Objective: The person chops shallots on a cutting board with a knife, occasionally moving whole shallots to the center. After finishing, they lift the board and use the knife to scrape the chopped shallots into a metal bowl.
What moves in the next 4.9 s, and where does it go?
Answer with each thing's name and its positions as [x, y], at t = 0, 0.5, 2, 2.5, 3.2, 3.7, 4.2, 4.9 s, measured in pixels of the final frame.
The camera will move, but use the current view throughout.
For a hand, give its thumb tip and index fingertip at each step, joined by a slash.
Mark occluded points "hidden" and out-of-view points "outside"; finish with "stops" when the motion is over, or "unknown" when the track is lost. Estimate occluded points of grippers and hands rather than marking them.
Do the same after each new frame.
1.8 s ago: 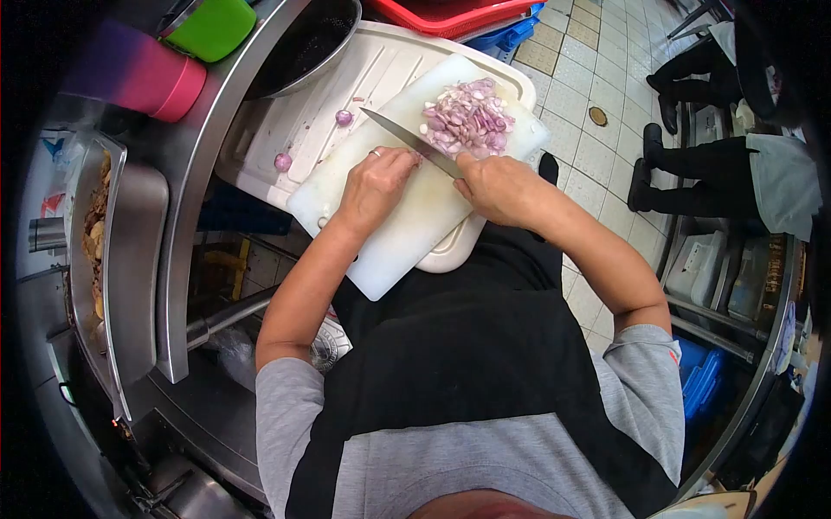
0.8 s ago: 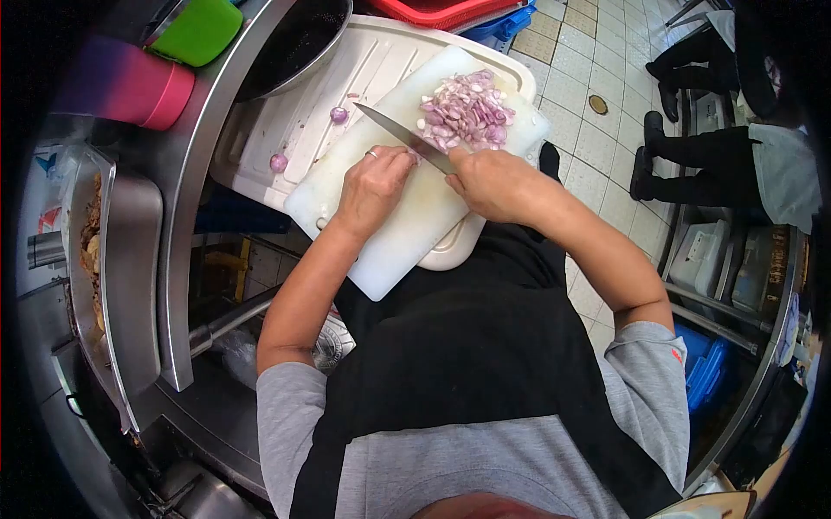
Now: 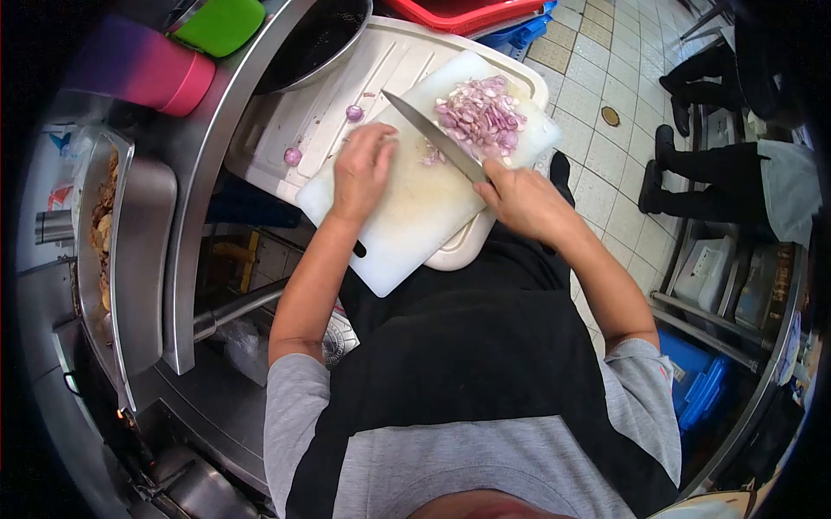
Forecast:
steel kitchen knife: [441, 141] [453, 131] [411, 144] [426, 152] [421, 155] [413, 153] [434, 162] [429, 157]
peeled purple shallot: [355, 113] [357, 106] [423, 163] stops
left hand: [392, 146]/[391, 135] [361, 113]/[356, 98] [412, 168]/[415, 156] stops
right hand: [479, 186]/[495, 181] [492, 173]/[506, 168] [457, 189]/[472, 180] [473, 195]/[489, 187] [468, 198]/[484, 188] [457, 198]/[472, 189] [485, 210]/[500, 198] [480, 206]/[496, 196]

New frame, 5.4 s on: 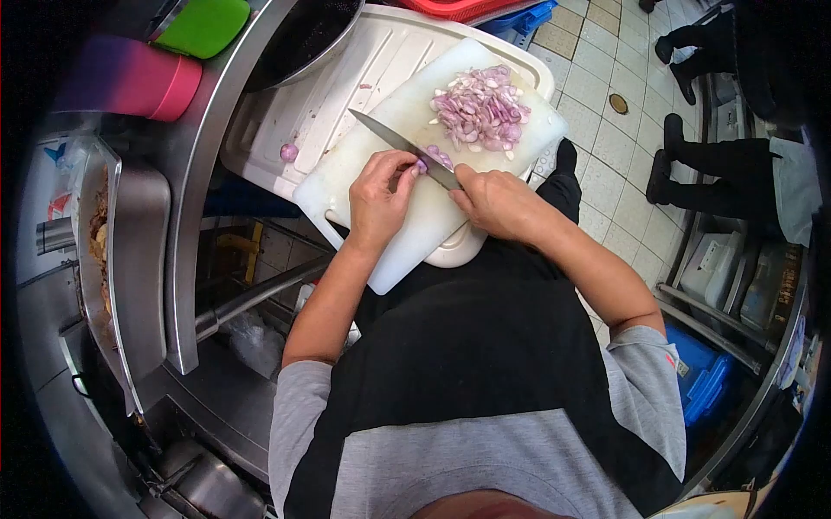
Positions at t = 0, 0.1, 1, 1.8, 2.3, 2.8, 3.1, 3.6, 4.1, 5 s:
steel kitchen knife: [409, 148] [417, 152] [411, 158] [423, 161] [407, 153] [405, 146] [429, 134] [422, 144] [431, 153] [414, 145]
right hand: [454, 197]/[468, 185] [465, 200]/[480, 188] [455, 207]/[471, 197] [469, 203]/[486, 189] [452, 199]/[467, 187] [448, 193]/[463, 182] [476, 177]/[487, 167] [474, 189]/[487, 177] [493, 198]/[503, 183] [475, 183]/[482, 170]

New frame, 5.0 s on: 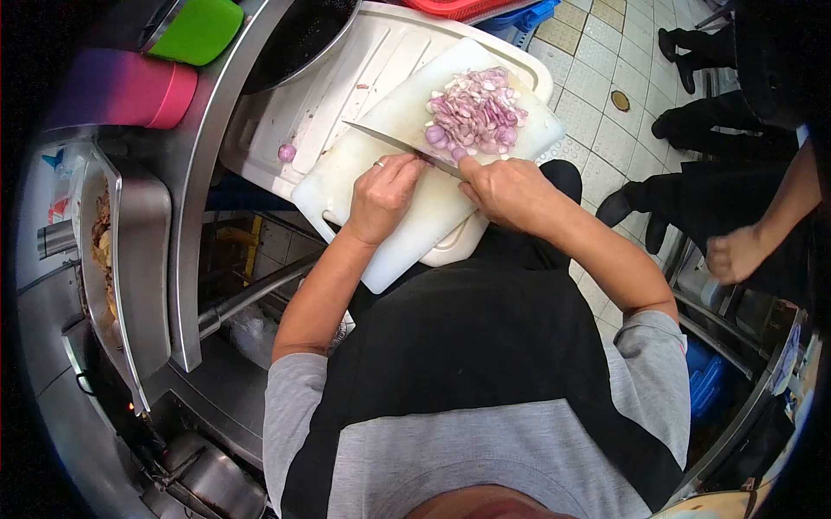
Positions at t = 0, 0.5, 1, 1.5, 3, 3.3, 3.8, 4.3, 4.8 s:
steel kitchen knife: [409, 149] [406, 143] [408, 172] [440, 122] [413, 169] [401, 173] [368, 147] [377, 154] [376, 153]
peeled purple shallot: [287, 152] [287, 152] [284, 152] [369, 155] [366, 156] [366, 158] [383, 174] stops
left hand: [414, 173]/[419, 166] [412, 173]/[421, 162] [286, 152]/[280, 143] [377, 162]/[365, 140] [350, 164]/[348, 145] [367, 166]/[359, 150] [379, 179]/[375, 163] [386, 180]/[385, 168] [385, 178]/[381, 169]
right hand: [469, 188]/[476, 175] [459, 188]/[472, 176] [468, 203]/[482, 191] [493, 175]/[501, 153] [474, 228]/[484, 208] [459, 227]/[473, 210] [415, 183]/[428, 169] [431, 197]/[443, 183] [434, 192]/[447, 177]

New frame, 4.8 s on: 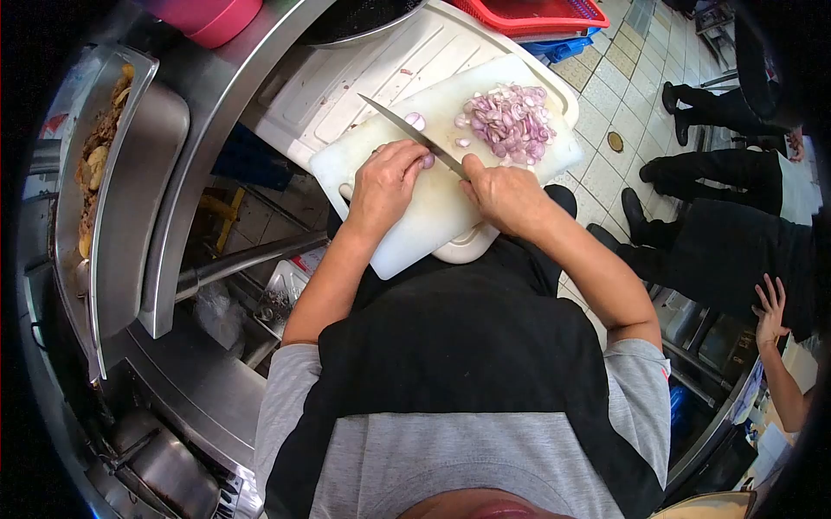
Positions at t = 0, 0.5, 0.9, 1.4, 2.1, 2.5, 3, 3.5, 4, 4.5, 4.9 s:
steel kitchen knife: [418, 136] [425, 143] [423, 144] [411, 139] [419, 138] [418, 137] [418, 139] [420, 140] [428, 148] [451, 110] [457, 146]
peeled shallot half: [414, 122] [414, 122] [414, 122] [414, 122] [414, 122] [414, 122] [414, 122] [414, 122] [414, 122] [414, 122] [391, 123]
right hand: [467, 186]/[481, 175] [470, 192]/[484, 179] [468, 193]/[484, 181] [457, 192]/[472, 181] [468, 187]/[477, 172] [461, 189]/[474, 177] [464, 189]/[478, 178] [468, 187]/[482, 176] [472, 197]/[487, 184] [488, 164]/[506, 155] [491, 206]/[507, 199]

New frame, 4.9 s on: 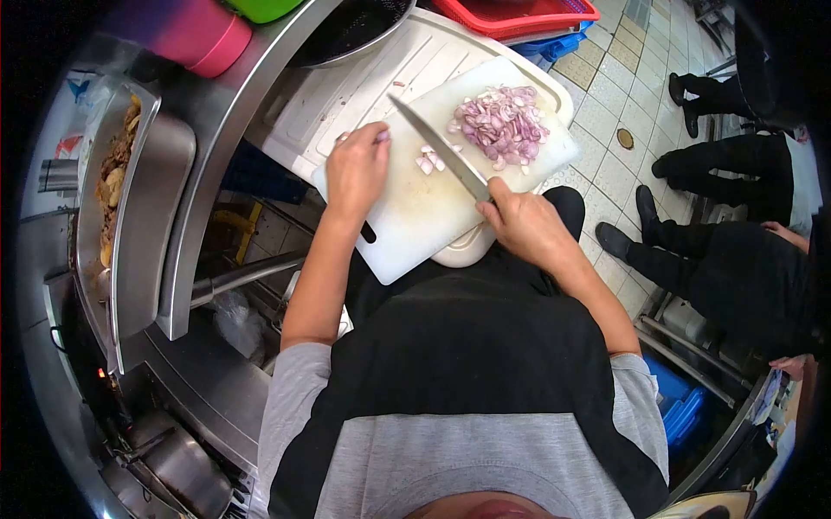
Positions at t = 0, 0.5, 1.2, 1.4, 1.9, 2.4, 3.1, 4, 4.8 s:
steel kitchen knife: [445, 152] [455, 141] [435, 140] [431, 140] [425, 138] [429, 143] [427, 136] [432, 133] [436, 144]
peeled shallot half: [383, 135] [399, 170] [437, 157] [435, 157] [434, 157] [434, 157] [431, 156] [442, 167] [452, 168]
left hand: [386, 140]/[384, 129] [394, 175]/[395, 164] [430, 161]/[432, 154] [429, 160]/[430, 153] [427, 160]/[428, 154] [426, 160]/[427, 156] [425, 157]/[424, 149] [436, 174]/[443, 159] [438, 174]/[442, 166]
right hand: [482, 208]/[499, 200] [495, 192]/[509, 183] [483, 184]/[497, 174] [477, 189]/[489, 180] [474, 182]/[487, 173] [473, 188]/[487, 176] [469, 178]/[482, 167] [475, 179]/[489, 171] [476, 199]/[491, 189]

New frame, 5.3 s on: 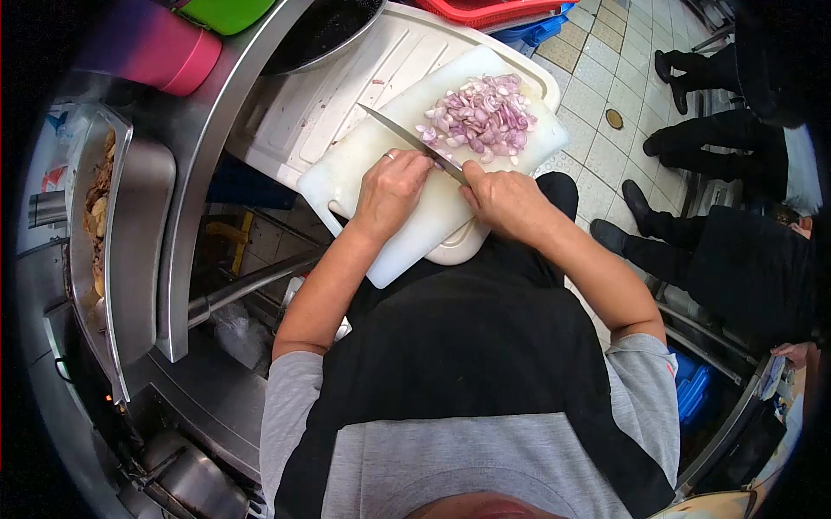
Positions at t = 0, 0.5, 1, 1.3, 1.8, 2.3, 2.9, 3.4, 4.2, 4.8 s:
steel kitchen knife: [417, 143] [417, 142] [444, 144] [436, 181] [450, 182] [460, 121] outside outside outside outside
white plastic cutting board: [430, 165] [430, 165] [430, 165] [428, 163] [428, 167] [427, 123] [416, 6] outside [394, 101] [410, 175]
pile of sliced shallots: [480, 117] [480, 117] [480, 117] [480, 117] [488, 115] [482, 56] outside outside outside outside
left hand: [424, 172]/[428, 164] [423, 172]/[427, 165] [418, 164]/[420, 151] [319, 206]/[294, 192] [351, 224]/[359, 222] [355, 205]/[359, 184] [379, 47]/[374, 37] [365, 23]/[358, 21] [321, 182]/[324, 166] [317, 233]/[322, 242]
right hand: [466, 190]/[479, 179] [466, 184]/[478, 170] [495, 196]/[510, 184] [493, 226]/[510, 217] [512, 221]/[527, 204] [528, 155]/[546, 138] outside outside outside outside

